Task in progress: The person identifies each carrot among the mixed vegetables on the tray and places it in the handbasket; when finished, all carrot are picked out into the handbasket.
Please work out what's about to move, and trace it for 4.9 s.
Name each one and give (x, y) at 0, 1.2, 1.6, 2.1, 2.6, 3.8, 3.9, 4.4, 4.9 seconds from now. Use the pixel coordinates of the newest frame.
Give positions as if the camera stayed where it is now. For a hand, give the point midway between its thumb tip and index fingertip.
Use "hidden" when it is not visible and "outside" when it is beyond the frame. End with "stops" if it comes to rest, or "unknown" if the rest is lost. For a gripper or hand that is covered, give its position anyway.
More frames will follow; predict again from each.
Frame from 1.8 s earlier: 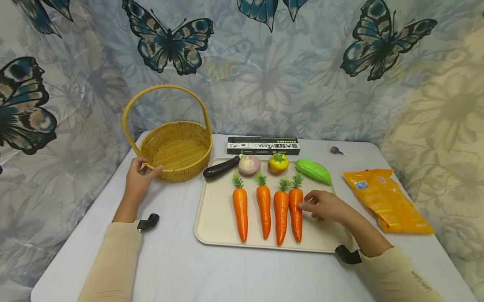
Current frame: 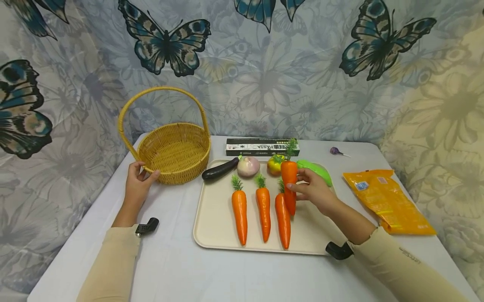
orange carrot with green top: (290, 183) (248, 166) (227, 158) (203, 150) (181, 140) (161, 161) stops
right hand: (296, 179) (255, 160) (234, 154) (210, 144) (187, 134) (170, 157) (170, 157) (171, 152) (197, 152)

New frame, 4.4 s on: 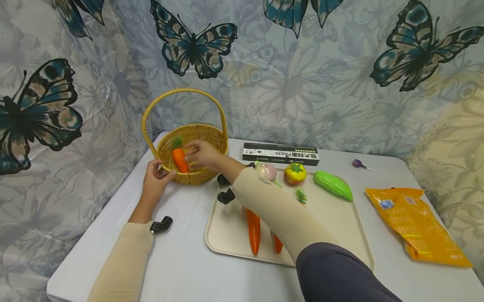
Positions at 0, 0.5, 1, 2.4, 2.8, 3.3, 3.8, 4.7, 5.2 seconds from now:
orange carrot with green top: (308, 251) (308, 251) (308, 251) (308, 251) (305, 241) (308, 231) (293, 202) (247, 171) (222, 161)
right hand: (190, 153) (216, 155) (255, 167) (313, 215) (309, 223) (310, 214) (296, 192) (252, 162) (227, 156)

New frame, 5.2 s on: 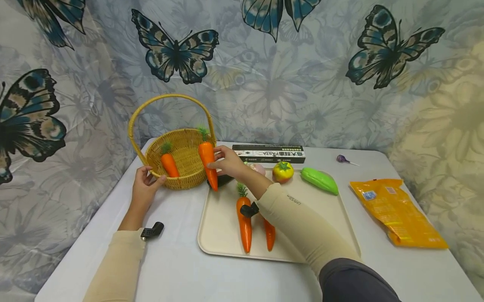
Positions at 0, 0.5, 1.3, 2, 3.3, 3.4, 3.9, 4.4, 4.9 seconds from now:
orange carrot with green top: (209, 162) (196, 148) (181, 155) (184, 163) stops
orange carrot with green top: (270, 230) (270, 230) (270, 230) (270, 230) (270, 230) (270, 230) (270, 230) (270, 230) (268, 219)
right hand: (215, 158) (201, 144) (189, 154) (190, 156) (243, 172) (247, 176) (269, 192) (280, 202) (277, 207)

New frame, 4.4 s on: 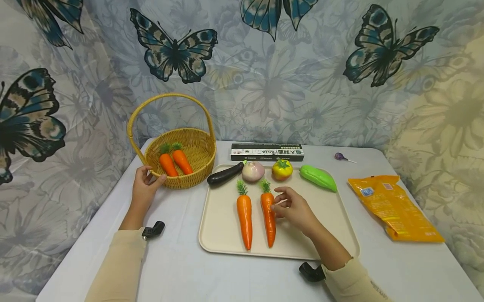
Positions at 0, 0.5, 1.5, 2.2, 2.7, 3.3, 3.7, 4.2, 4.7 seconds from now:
orange carrot with green top: (269, 216) (269, 216) (271, 208) (267, 198) (258, 191) (243, 180) (230, 173) (211, 160) (196, 146)
right hand: (280, 200) (276, 205) (275, 203) (274, 191) (263, 185) (248, 176) (235, 167) (214, 154) (200, 138)

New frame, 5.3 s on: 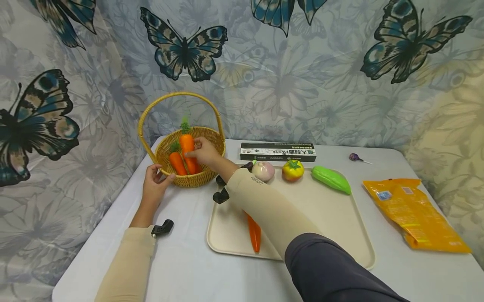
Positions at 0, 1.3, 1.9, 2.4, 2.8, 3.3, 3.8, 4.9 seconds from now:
orange carrot with green top: (188, 152) (199, 155) (199, 159) stops
orange carrot with green top: (253, 230) (253, 230) (253, 230) (253, 230) (253, 230) (253, 230) (253, 222) (248, 211)
right hand: (194, 147) (199, 153) (226, 159) (243, 173) (256, 186) (265, 198) (263, 208) (255, 202)

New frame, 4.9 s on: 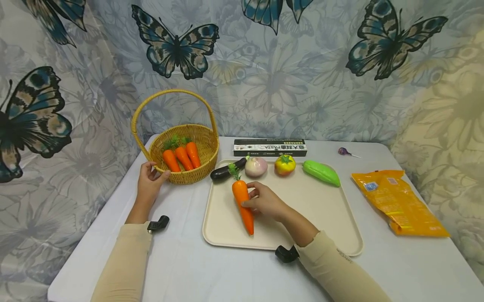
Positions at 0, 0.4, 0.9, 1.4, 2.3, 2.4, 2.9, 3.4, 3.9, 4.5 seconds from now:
orange carrot with green top: (243, 203) (235, 191) (226, 177) (213, 161) (199, 135) (198, 134) (199, 142) (201, 148) (203, 153) (203, 153)
right hand: (249, 196) (241, 185) (232, 171) (219, 156) (206, 129) (204, 128) (205, 136) (210, 141) (211, 142) (225, 145)

